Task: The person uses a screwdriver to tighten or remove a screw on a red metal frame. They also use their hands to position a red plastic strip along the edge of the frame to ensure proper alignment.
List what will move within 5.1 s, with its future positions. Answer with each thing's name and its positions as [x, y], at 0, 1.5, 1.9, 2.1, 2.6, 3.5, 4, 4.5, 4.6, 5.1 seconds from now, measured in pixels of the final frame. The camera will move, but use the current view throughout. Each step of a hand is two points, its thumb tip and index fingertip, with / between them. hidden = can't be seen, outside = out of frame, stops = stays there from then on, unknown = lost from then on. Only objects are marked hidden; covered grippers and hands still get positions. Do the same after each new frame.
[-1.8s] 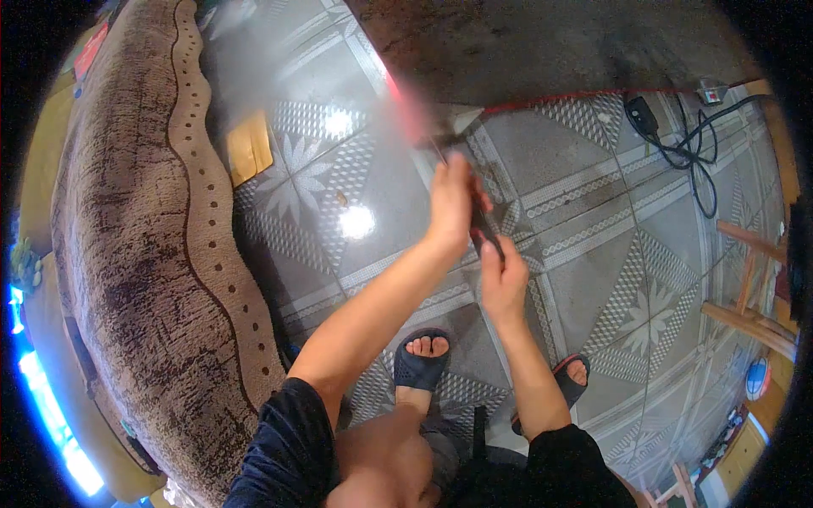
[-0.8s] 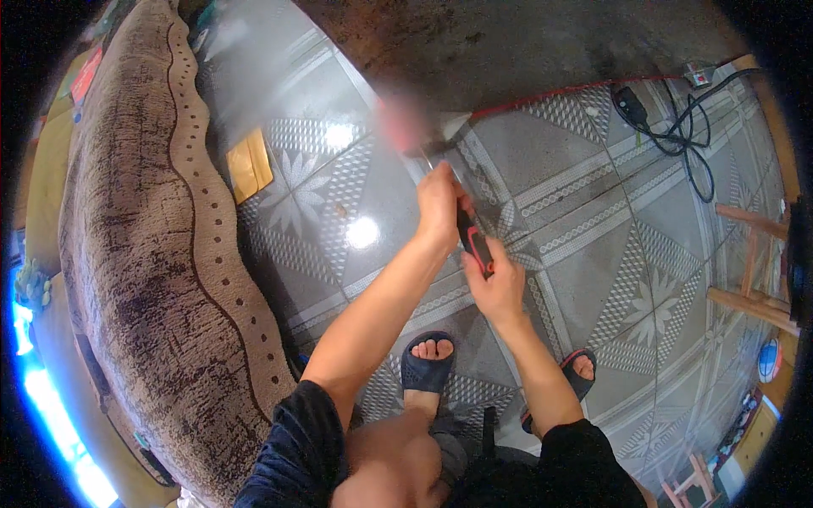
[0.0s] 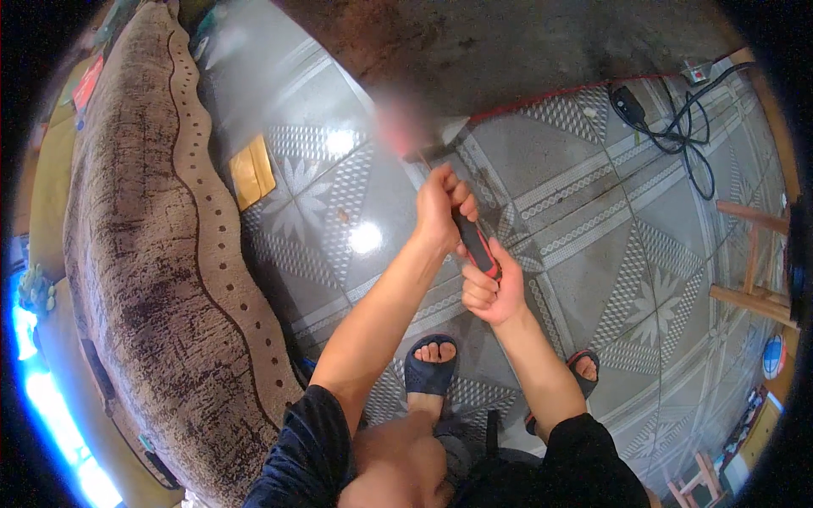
left hand: [449, 167]/[447, 188] [455, 169]/[448, 189] [449, 165]/[435, 186] [453, 169]/[444, 188] [450, 170]/[446, 186] [447, 167]/[442, 185] [448, 174]/[441, 193] [452, 170]/[447, 191] [425, 150]/[440, 157] [413, 135]/[419, 146]

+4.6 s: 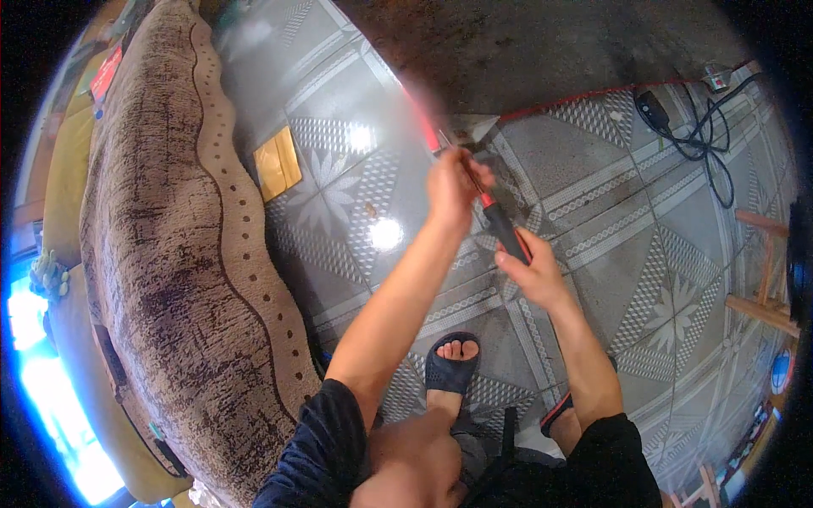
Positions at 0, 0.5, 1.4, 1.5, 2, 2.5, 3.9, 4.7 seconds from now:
red and black screwdriver: [492, 211] [481, 211] [480, 213] [483, 215] [489, 212] [485, 212] [479, 214] [482, 231]
left hand: [454, 147]/[469, 155] [441, 133]/[447, 144] [434, 122]/[440, 134] [432, 121]/[442, 135] [435, 123]/[442, 133] [433, 125]/[441, 135] [430, 134]/[436, 134] [433, 142]/[437, 146]
right hand: [499, 255]/[504, 244] [505, 246]/[488, 246] [509, 242]/[478, 248] [509, 242]/[482, 249] [513, 244]/[494, 237] [509, 239]/[495, 227] [485, 251]/[492, 228] [489, 266]/[505, 240]

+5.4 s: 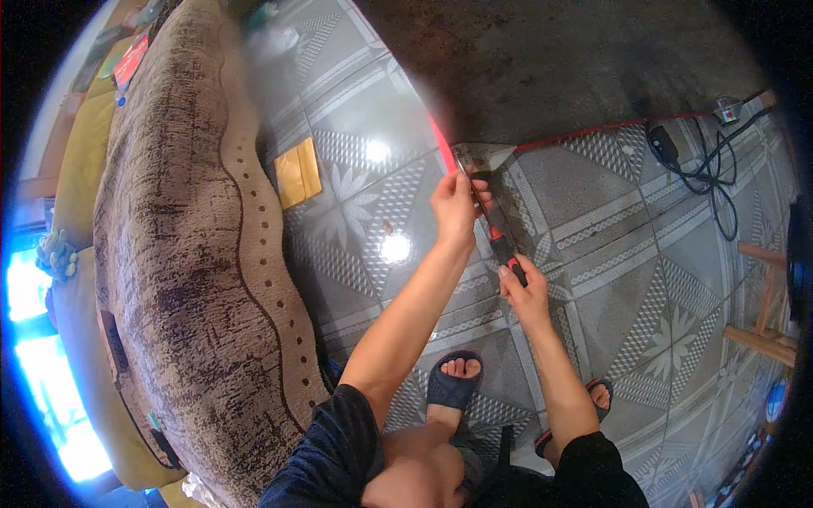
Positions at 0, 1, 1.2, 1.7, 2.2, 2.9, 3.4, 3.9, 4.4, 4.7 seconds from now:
red and black screwdriver: [499, 243] [496, 241] [497, 241] [511, 221] [507, 219] [509, 235] [497, 241] stops
left hand: [463, 172]/[471, 171] [470, 174]/[480, 179] [471, 174]/[483, 177] [479, 159]/[494, 162] [465, 156]/[475, 157] [474, 175]/[480, 178] [458, 163]/[462, 169] [455, 152]/[464, 160] [454, 152]/[461, 159] [451, 158]/[457, 160]
right hand: [502, 270]/[502, 268] [497, 266]/[500, 263] [508, 270]/[505, 262] [536, 243]/[520, 270] [524, 242]/[517, 273] [537, 253]/[516, 269] [504, 271]/[513, 265] [529, 260]/[501, 269] [510, 272]/[489, 275] [517, 266]/[496, 275]

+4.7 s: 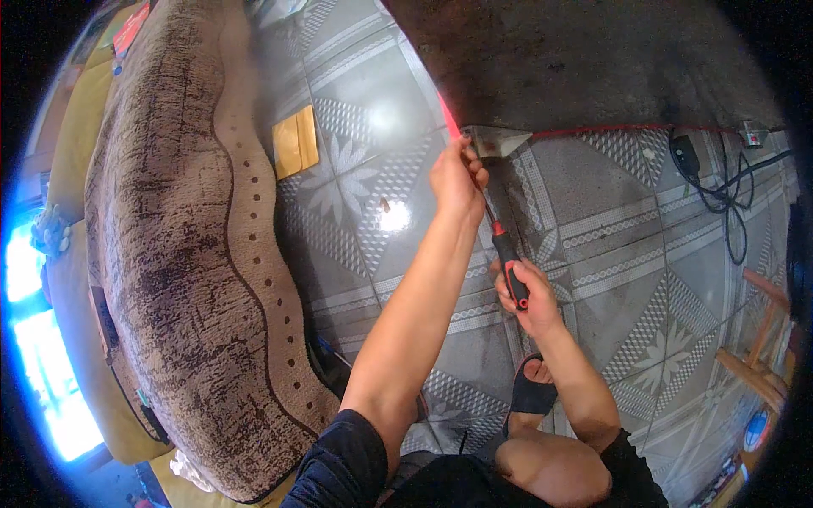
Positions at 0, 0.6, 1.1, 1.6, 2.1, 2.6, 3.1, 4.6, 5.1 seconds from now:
red and black screwdriver: [500, 237] [508, 236] [506, 235] [499, 238] [495, 235] [511, 229] [505, 234] [541, 259] [538, 258]
left hand: [459, 138]/[465, 141] [477, 150]/[475, 139] [474, 141]/[472, 135] [468, 135]/[472, 139] [462, 135]/[468, 141] [465, 134]/[472, 141] [454, 136]/[464, 140] [461, 135]/[460, 141] [453, 135]/[451, 143]
right hand: [519, 263]/[496, 269] [527, 260]/[500, 261] [531, 255]/[501, 265] [508, 261]/[500, 252] [498, 281]/[508, 273] [516, 268]/[518, 260] [526, 262]/[499, 263] [540, 286]/[555, 269] [535, 285]/[549, 267]

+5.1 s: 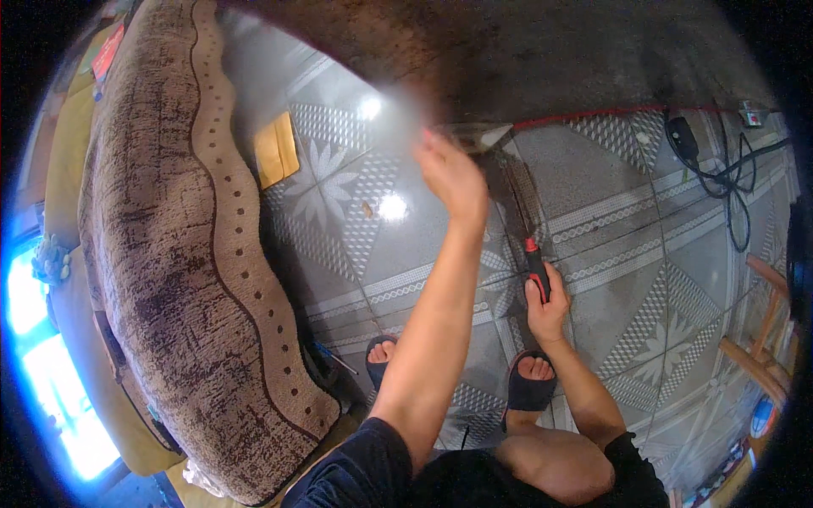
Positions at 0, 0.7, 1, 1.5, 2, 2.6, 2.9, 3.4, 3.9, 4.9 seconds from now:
red and black screwdriver: [532, 253] [497, 232] [495, 230] [487, 234] [490, 236] [488, 237] [494, 239] [490, 242] [495, 234] [507, 233]
left hand: [433, 132]/[432, 139] [453, 155]/[457, 140] [456, 151]/[456, 138] [463, 158]/[468, 163] [449, 137]/[451, 142] [447, 130]/[450, 143] [459, 154]/[468, 164] [457, 166]/[470, 184] [463, 168]/[475, 197] [475, 174]/[476, 202]
right hand: [530, 282]/[544, 261] [502, 262]/[512, 241] [502, 260]/[505, 245] [496, 261]/[488, 255] [512, 256]/[483, 258] [496, 262]/[489, 258] [506, 255]/[492, 251] [488, 268]/[496, 255] [495, 264]/[504, 253] [511, 263]/[514, 237]

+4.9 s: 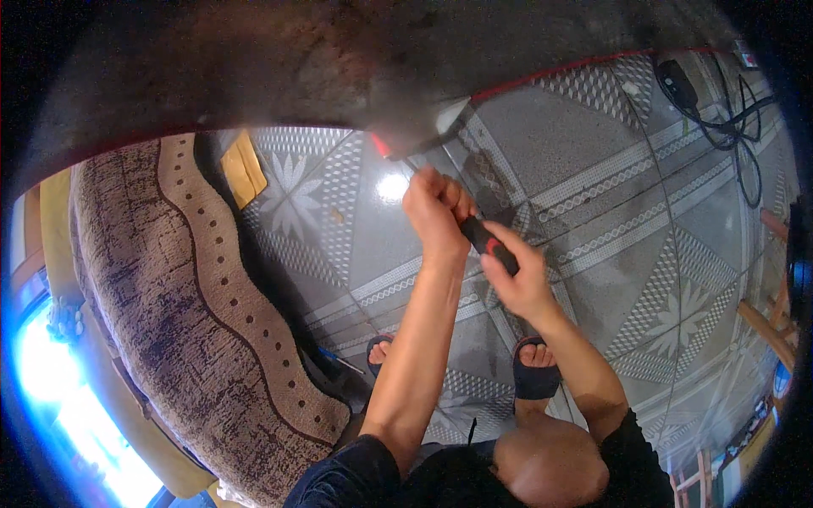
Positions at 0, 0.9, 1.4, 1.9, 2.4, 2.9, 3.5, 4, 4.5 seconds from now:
red and black screwdriver: [471, 227] [462, 222] [505, 218] [522, 213] stops
left hand: [423, 170]/[431, 200] [380, 130]/[388, 136] [368, 138]/[336, 125] [355, 116]/[323, 65] [352, 115]/[331, 73] [360, 107]/[338, 59] [374, 115]/[361, 70] [390, 129]/[380, 110] [394, 203]/[381, 148]
right hand: [482, 259]/[481, 229] [468, 265]/[478, 232] [514, 252]/[516, 226] [523, 239]/[522, 209] [402, 148]/[397, 129] [394, 125]/[403, 118] [486, 215]/[494, 198] [411, 153]/[404, 157] [423, 147]/[426, 156]

